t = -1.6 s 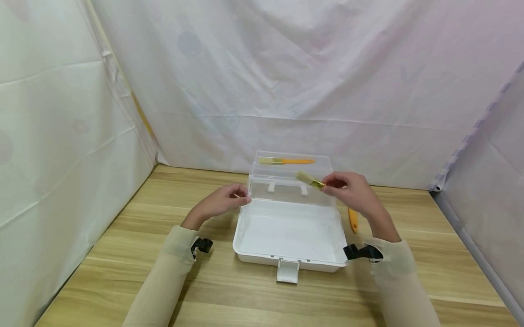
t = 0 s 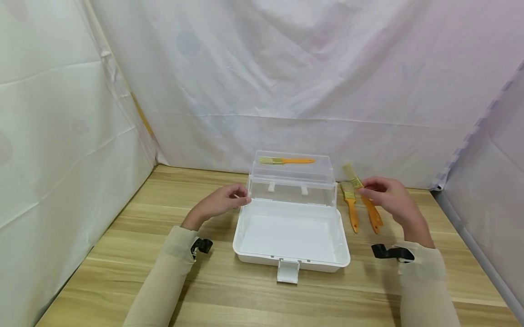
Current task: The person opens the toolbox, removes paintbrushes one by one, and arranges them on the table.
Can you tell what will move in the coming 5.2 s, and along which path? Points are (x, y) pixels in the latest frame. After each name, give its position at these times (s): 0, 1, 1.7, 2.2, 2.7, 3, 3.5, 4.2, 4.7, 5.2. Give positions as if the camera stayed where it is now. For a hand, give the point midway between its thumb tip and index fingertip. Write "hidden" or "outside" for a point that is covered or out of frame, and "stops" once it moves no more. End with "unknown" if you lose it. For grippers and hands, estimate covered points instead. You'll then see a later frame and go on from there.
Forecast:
orange-handled paintbrush: (362, 193) (379, 202) (388, 208) stops
right hand: (361, 189) (380, 198) (393, 203) stops

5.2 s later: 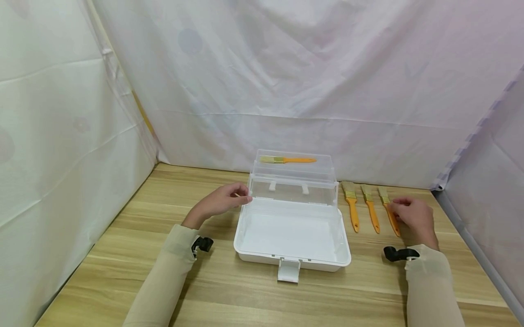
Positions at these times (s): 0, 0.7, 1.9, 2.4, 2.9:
right hand: (396, 204) (386, 195) (352, 182) (343, 179) unknown

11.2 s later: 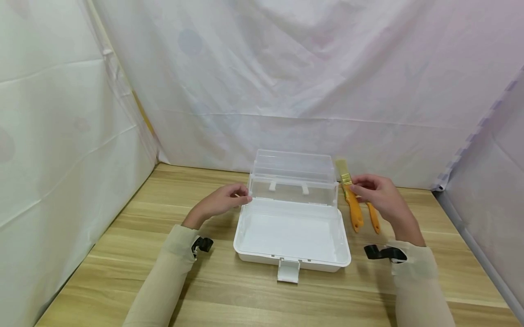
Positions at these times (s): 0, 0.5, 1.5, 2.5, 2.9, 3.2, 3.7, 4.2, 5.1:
orange-handled paintbrush: (349, 190) (361, 193) (390, 196) (412, 207) (413, 211) (412, 213) stops
right hand: (352, 185) (362, 186) (392, 189) (414, 200) (418, 206) stops

